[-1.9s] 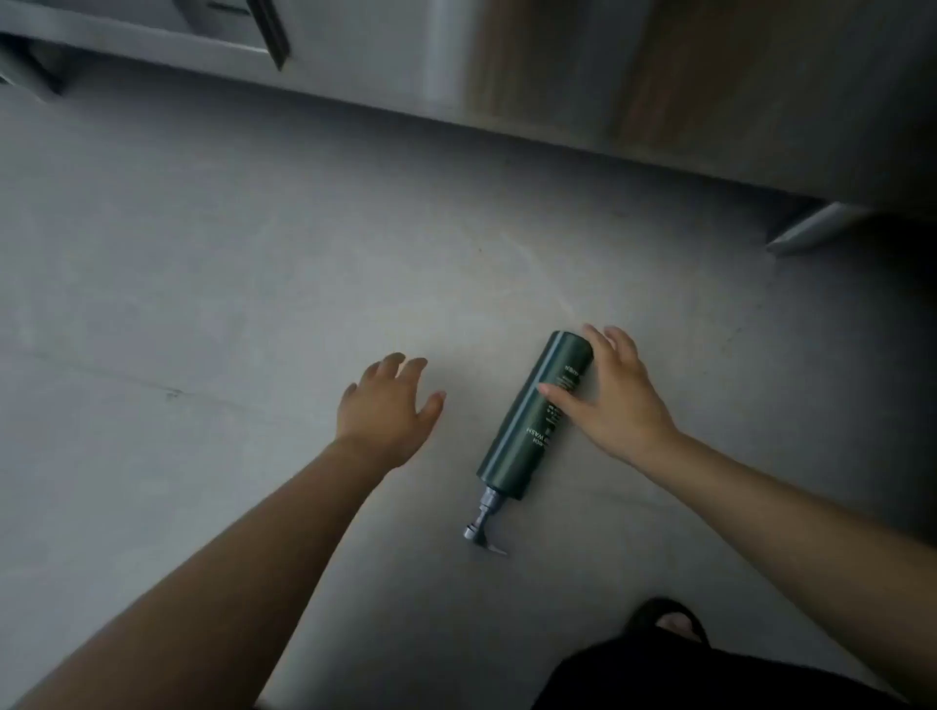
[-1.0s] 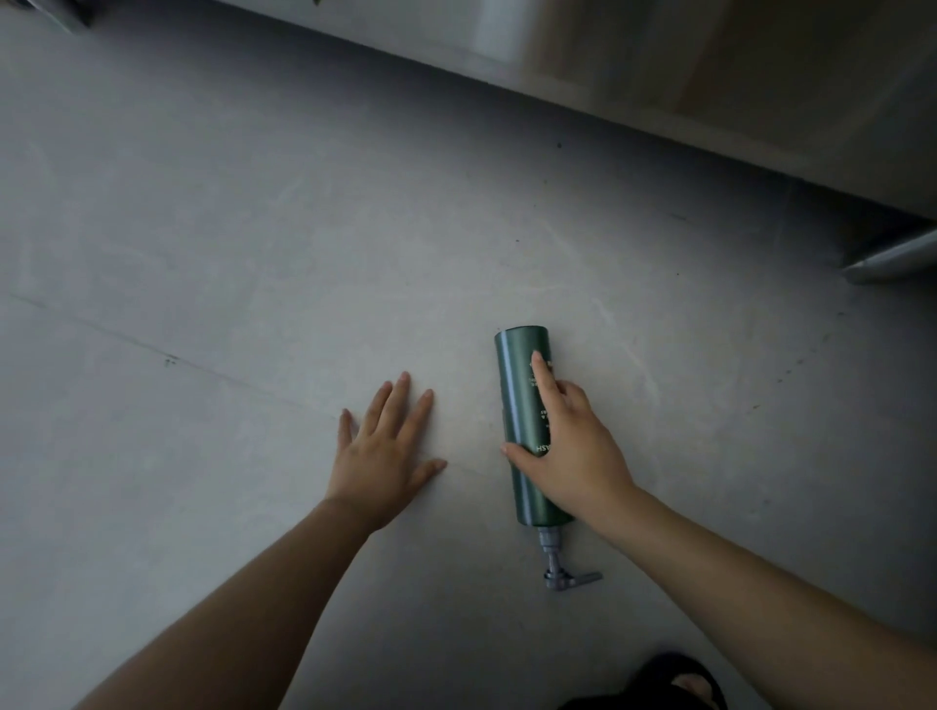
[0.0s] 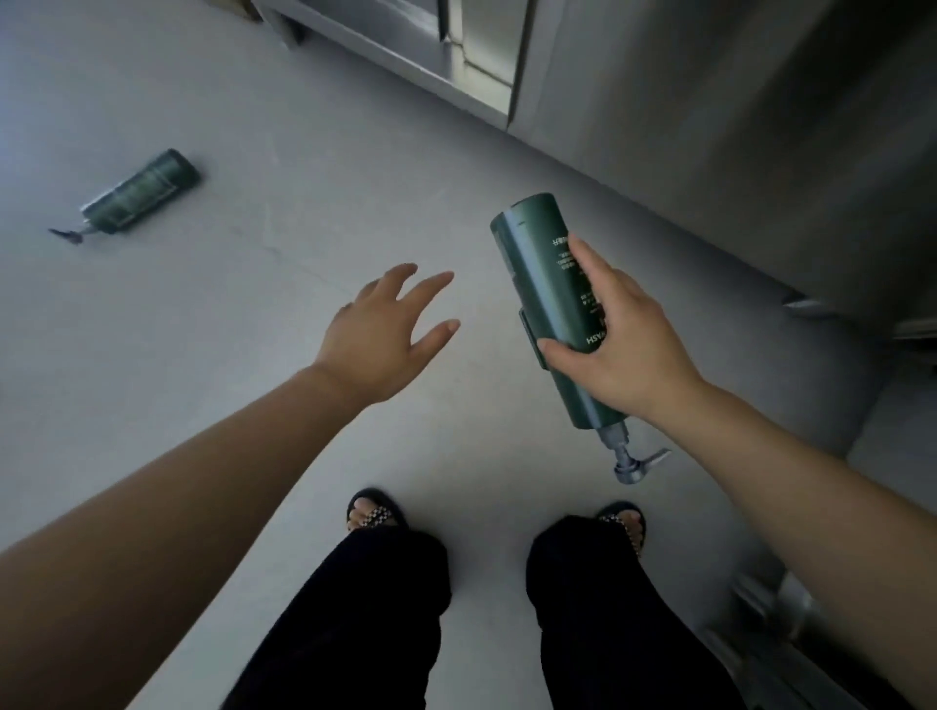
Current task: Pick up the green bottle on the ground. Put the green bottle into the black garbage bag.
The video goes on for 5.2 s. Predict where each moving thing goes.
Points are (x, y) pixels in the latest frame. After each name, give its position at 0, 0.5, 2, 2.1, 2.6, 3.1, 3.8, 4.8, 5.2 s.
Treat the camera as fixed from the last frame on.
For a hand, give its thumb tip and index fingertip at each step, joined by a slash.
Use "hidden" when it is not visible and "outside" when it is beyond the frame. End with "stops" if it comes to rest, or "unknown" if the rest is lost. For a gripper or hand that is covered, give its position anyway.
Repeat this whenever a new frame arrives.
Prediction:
green pump bottle: (559, 316) hidden hidden hidden hidden outside (31, 87) outside hidden
green pump bottle: (139, 193) (139, 193) (139, 193) (139, 193) (139, 193) (139, 193) (137, 189) outside hidden

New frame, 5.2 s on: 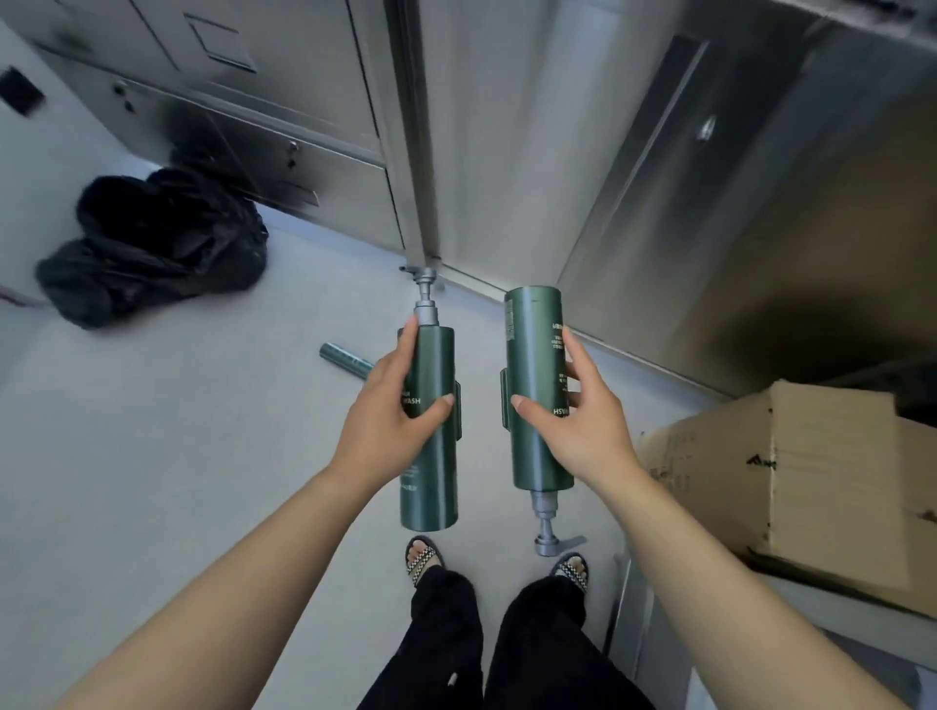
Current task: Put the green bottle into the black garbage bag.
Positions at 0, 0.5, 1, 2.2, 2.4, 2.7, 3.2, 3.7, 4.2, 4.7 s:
green pump bottle: (537, 392) (376, 344) (247, 175) outside outside outside outside outside (84, 151) (189, 210)
green pump bottle: (427, 425) (169, 418) (54, 213) outside outside outside outside outside outside (110, 205)
left hand: (451, 398)/(412, 311) (202, 362)/(97, 252) (76, 163)/outside outside outside outside outside outside outside (117, 191)/(110, 156)
right hand: (513, 399)/(561, 323) (293, 369)/(325, 240) (149, 155)/(155, 26) outside outside outside outside outside (1, 106)/(37, 76) (145, 198)/(162, 172)

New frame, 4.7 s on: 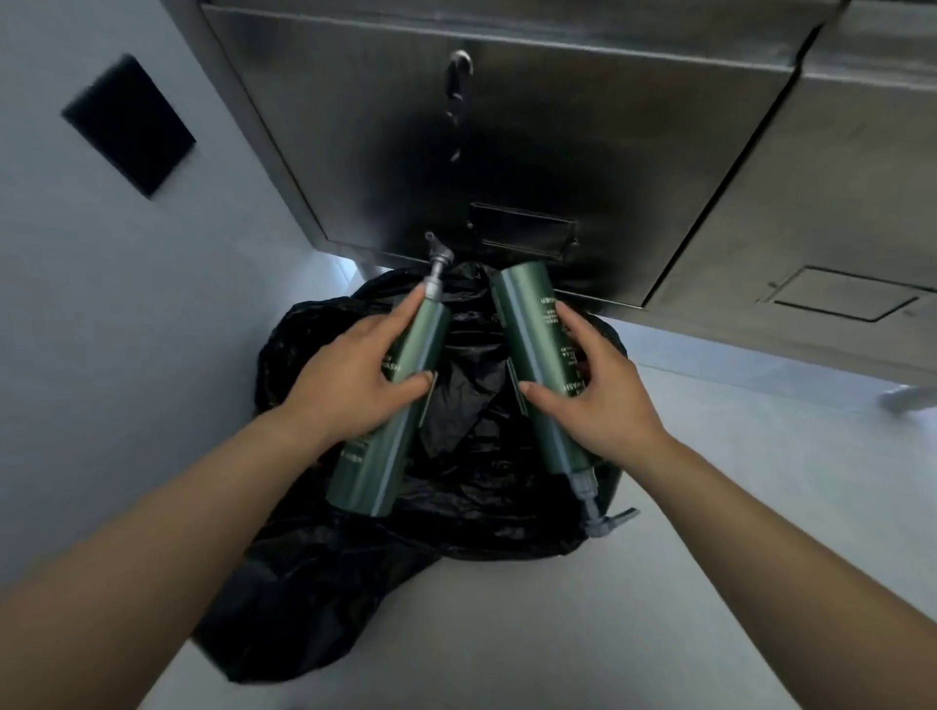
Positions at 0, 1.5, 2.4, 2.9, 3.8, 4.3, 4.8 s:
green pump bottle: (545, 372) (525, 450) (484, 440) (487, 456) stops
green pump bottle: (392, 405) (398, 484) (408, 473) (410, 464) stops
green pump bottle: outside outside outside outside outside outside (869, 670)
left hand: (430, 370)/(421, 271) (428, 473)/(429, 412) (408, 465)/(405, 412) (445, 438)/(451, 382) (761, 559)/(780, 508) (719, 619)/(733, 565) (719, 614)/(732, 564)
right hand: (520, 382)/(557, 295) (500, 472)/(513, 401) (459, 446)/(487, 388) (498, 461)/(496, 403) (830, 591)/(851, 557) (866, 651)/(889, 643) (837, 668)/(875, 638)

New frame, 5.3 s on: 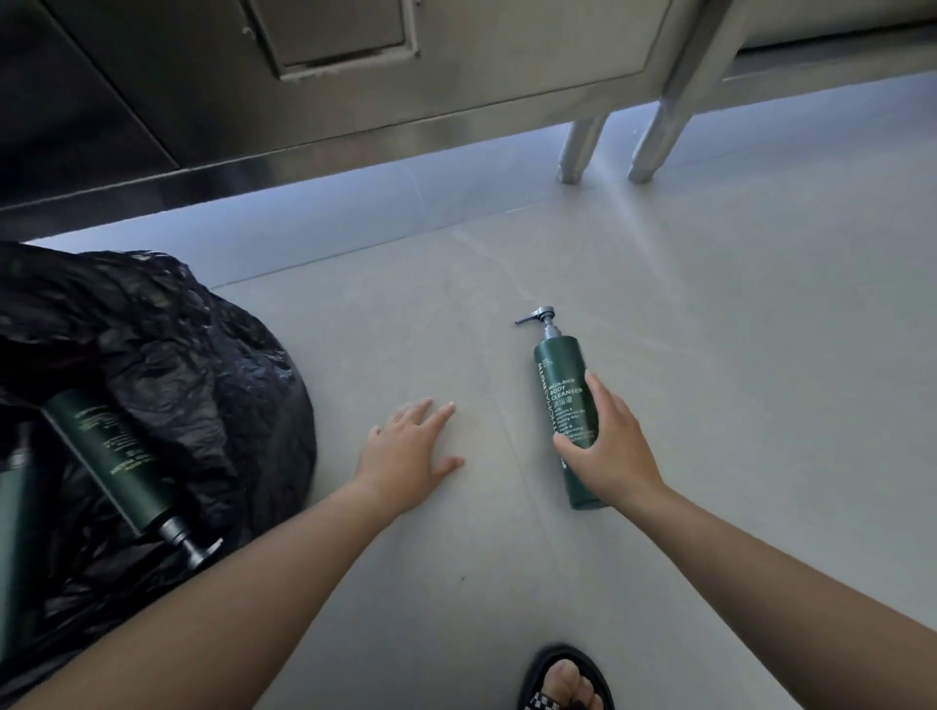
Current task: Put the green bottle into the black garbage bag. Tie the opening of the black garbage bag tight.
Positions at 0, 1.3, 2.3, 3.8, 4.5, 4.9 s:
green pump bottle: (571, 419) (13, 455) (111, 535) stops
black garbage bag: (146, 425) (146, 514) (168, 491) (135, 496) (70, 537) (90, 489)
left hand: (464, 453)/(447, 397) outside outside outside outside outside
right hand: (558, 434)/(589, 369) outside (39, 307)/(61, 308) outside outside outside

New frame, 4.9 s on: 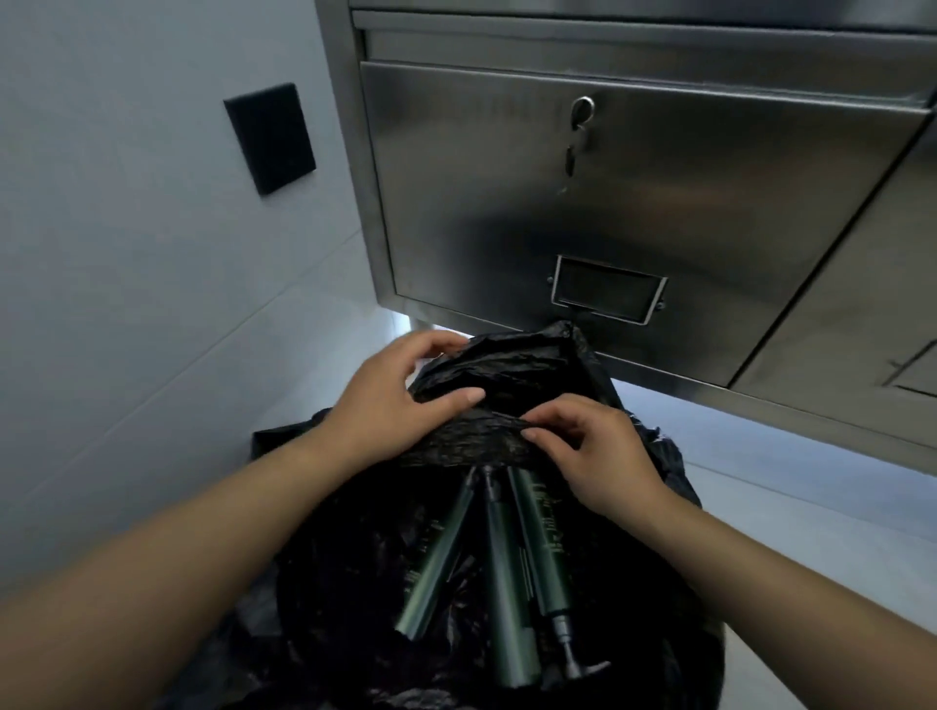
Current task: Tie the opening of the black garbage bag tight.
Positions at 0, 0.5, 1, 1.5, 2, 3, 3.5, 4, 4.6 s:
black garbage bag: (490, 534) (522, 536) (539, 522) (536, 520) (537, 522) (522, 546) (539, 533) (514, 521) (539, 523)
left hand: (486, 398)/(473, 347) (580, 494)/(574, 483) (523, 422)/(505, 425) (553, 414)/(529, 377) (578, 426)/(580, 405) (532, 453)/(577, 436) (565, 426)/(566, 392) (632, 496)/(626, 450) (674, 525)/(663, 483)
right hand: (524, 431)/(518, 426) (636, 459)/(647, 438) (710, 406)/(708, 424) (722, 402)/(717, 380) (603, 424)/(612, 368) (689, 440)/(695, 404) (714, 385)/(709, 387) (712, 376)/(692, 368) (723, 487)/(722, 421)

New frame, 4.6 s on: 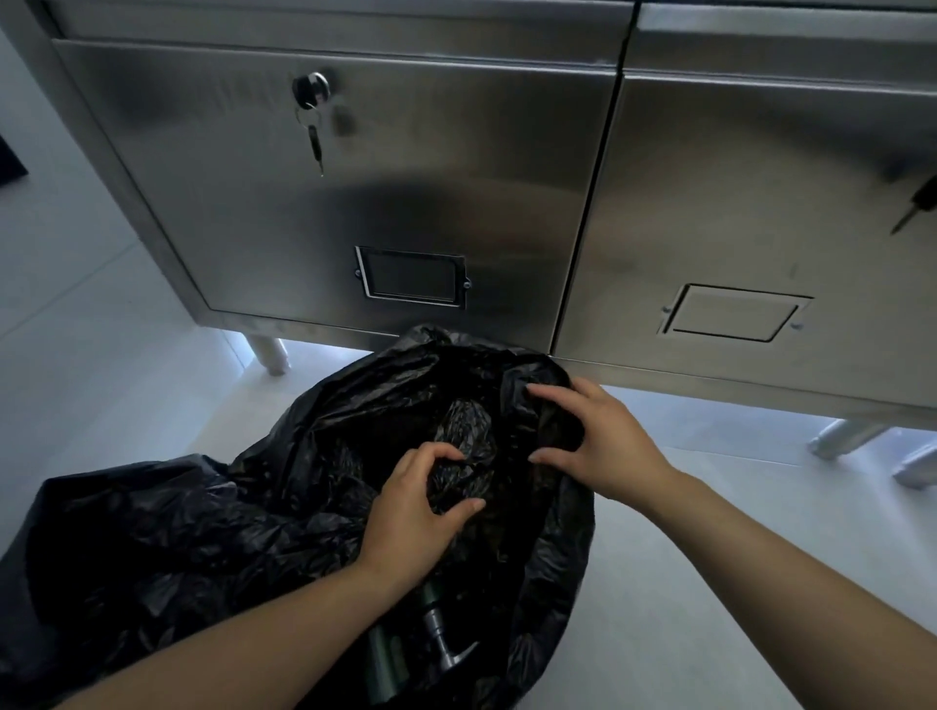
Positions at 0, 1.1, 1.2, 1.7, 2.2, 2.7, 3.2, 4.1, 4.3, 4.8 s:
black garbage bag: (344, 534) (353, 539) (355, 538) (307, 548) (284, 530) (322, 428) (319, 513) (291, 468) (292, 471) (286, 455)
left hand: (486, 503)/(467, 464) (507, 448)/(499, 425) (489, 437)/(481, 417) (308, 393)/(292, 353) (293, 402)/(265, 355) (322, 172)/(291, 94) (298, 359)/(281, 309) (292, 323)/(263, 276) (299, 322)/(269, 273) (290, 310)/(262, 265)
right hand: (527, 455)/(523, 390) (524, 395)/(529, 388) (533, 401)/(541, 388) (309, 429)/(318, 346) (342, 366)/(332, 361) (394, 260)/(396, 200) (351, 377)/(344, 373) (311, 354)/(316, 317) (289, 410)/(317, 350) (318, 334)/(316, 296)

